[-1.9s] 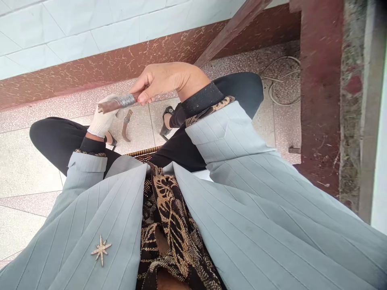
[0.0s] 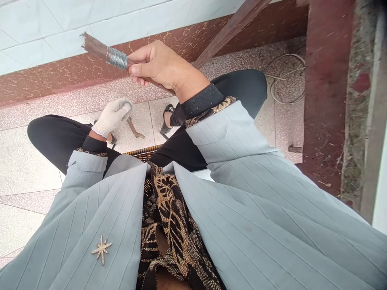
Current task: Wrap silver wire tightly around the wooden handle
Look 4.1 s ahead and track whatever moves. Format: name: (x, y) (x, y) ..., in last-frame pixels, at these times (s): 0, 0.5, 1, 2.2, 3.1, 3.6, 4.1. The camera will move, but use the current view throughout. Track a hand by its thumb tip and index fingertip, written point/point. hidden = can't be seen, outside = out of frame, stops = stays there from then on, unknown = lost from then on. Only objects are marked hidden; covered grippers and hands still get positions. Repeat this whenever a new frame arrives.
wire-wrapped wooden handle: (134, 66) (156, 109) (140, 68) (151, 76) (140, 93) (153, 108) (137, 79)
short curved wooden stick: (134, 130) (132, 130) (144, 123) (142, 117) (131, 123) (133, 127) (131, 125)
left hand: (131, 104)/(130, 112) (129, 113)/(128, 118) (132, 111)/(133, 118) (130, 111)/(131, 118) (123, 100)/(123, 109) (126, 111)/(127, 116) (128, 99)/(128, 110)
right hand: (128, 73)/(131, 77) (152, 117)/(150, 121) (125, 96)/(127, 95) (141, 80)/(139, 83) (135, 99)/(140, 103) (146, 117)/(145, 119) (128, 84)/(134, 89)

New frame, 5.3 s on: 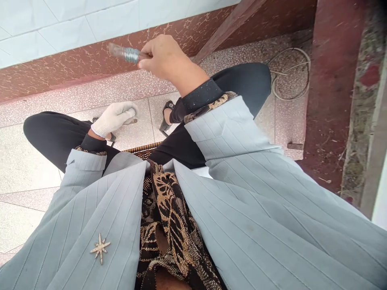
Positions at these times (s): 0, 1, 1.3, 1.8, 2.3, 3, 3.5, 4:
wire-wrapped wooden handle: (150, 62) (145, 69) (154, 101) (156, 102) (157, 103) (159, 81) (146, 106) (150, 67)
small coil of silver wire: (130, 111) (129, 107) (120, 100) hidden hidden (127, 111) (125, 107) hidden
short curved wooden stick: (129, 122) (126, 123) (119, 127) hidden hidden (129, 126) (130, 126) hidden
left hand: (135, 111)/(134, 117) (135, 107)/(133, 114) (123, 97)/(124, 105) unknown
right hand: (126, 91)/(133, 91) (137, 75)/(137, 81) (148, 109)/(146, 112) unknown

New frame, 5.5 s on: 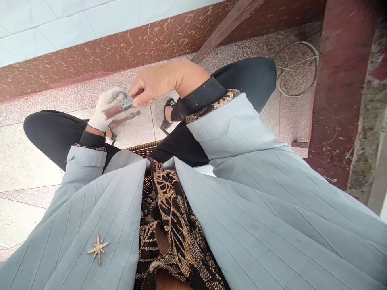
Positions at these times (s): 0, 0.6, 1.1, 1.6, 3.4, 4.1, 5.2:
wire-wrapped wooden handle: (144, 96) (163, 91) (146, 58) (165, 92) (157, 73) (143, 80) (146, 55)
small coil of silver wire: (120, 97) (115, 94) (128, 102) (123, 101) (129, 106) (121, 96) (125, 101)
short curved wooden stick: (125, 119) (122, 123) (131, 120) (126, 121) (137, 129) (142, 126) (143, 119)
left hand: (126, 94)/(126, 102) (119, 91)/(122, 99) (134, 101)/(133, 109) (127, 102)/(129, 107) (133, 108)/(134, 115) (127, 93)/(131, 104) (132, 97)/(134, 108)
right hand: (133, 104)/(142, 107) (144, 109)/(149, 107) (133, 58)/(140, 72) (148, 108)/(155, 107) (139, 78)/(145, 79) (131, 85)/(140, 92) (133, 55)/(140, 67)

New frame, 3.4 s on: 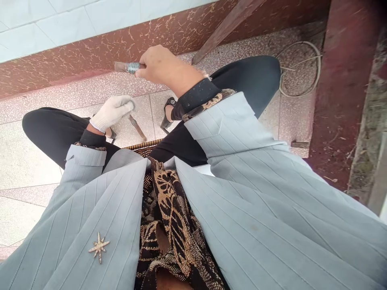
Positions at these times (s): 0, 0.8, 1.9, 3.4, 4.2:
wire-wrapped wooden handle: (157, 71) (143, 78) (146, 53) (145, 85) (148, 85)
small coil of silver wire: (129, 104) (121, 94) (125, 99) hidden (120, 103)
short curved wooden stick: (137, 127) (142, 124) (143, 117) hidden (127, 118)
left hand: (133, 107)/(134, 113) (127, 91)/(131, 103) (132, 95)/(134, 106) unknown
right hand: (139, 76)/(145, 76) (131, 83)/(140, 90) (133, 52)/(140, 65) (131, 94)/(141, 98) (133, 93)/(142, 99)

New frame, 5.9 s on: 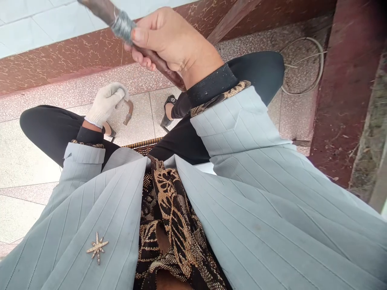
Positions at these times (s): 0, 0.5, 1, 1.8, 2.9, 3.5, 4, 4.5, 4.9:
wire-wrapped wooden handle: (144, 45) (163, 88) (144, 83) (143, 47) (154, 58) (144, 74) (156, 60) (143, 73) (166, 69)
small coil of silver wire: (120, 93) (113, 88) (116, 99) (124, 95) (129, 103) (121, 94) (127, 98) (120, 91) (126, 98)
short curved wooden stick: (130, 110) (130, 117) (129, 115) (131, 111) (132, 116) (129, 120) (127, 115) (124, 117) (132, 115)
left hand: (126, 89)/(128, 100) (117, 79)/(126, 91) (123, 81)/(122, 96) (130, 92)/(132, 101) (132, 105)/(133, 111) (125, 92)/(126, 100) (131, 98)/(131, 106) (125, 88)/(128, 99) (129, 97)/(128, 106)
right hand: (126, 44)/(132, 61) (145, 100)/(154, 101) (133, 91)/(143, 96) (127, 35)/(133, 59) (137, 59)/(144, 67) (131, 83)/(139, 91) (140, 65)/(148, 67) (128, 81)/(138, 88) (142, 78)/(150, 76)

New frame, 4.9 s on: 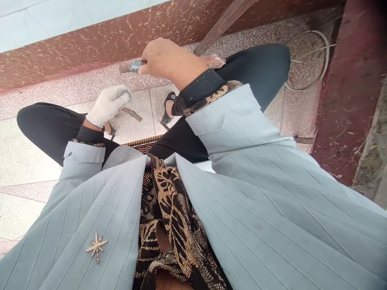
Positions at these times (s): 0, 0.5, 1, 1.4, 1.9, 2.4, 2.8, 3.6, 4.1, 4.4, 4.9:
wire-wrapped wooden handle: (166, 64) (146, 75) (150, 85) (153, 91) (148, 56) (151, 85) (146, 41) (141, 70) (172, 77) (151, 87) (169, 64)
small coil of silver wire: (125, 95) (124, 94) (124, 93) (112, 83) (126, 95) (120, 90) (124, 92) (122, 91) (122, 93) (118, 88) (120, 90)
short curved wooden stick: (131, 113) (125, 117) (120, 121) (134, 126) (132, 122) (132, 121) (136, 124) (134, 116) (132, 118) (132, 116) (131, 114)
right hand: (141, 74)/(149, 72) (133, 88)/(143, 92) unknown

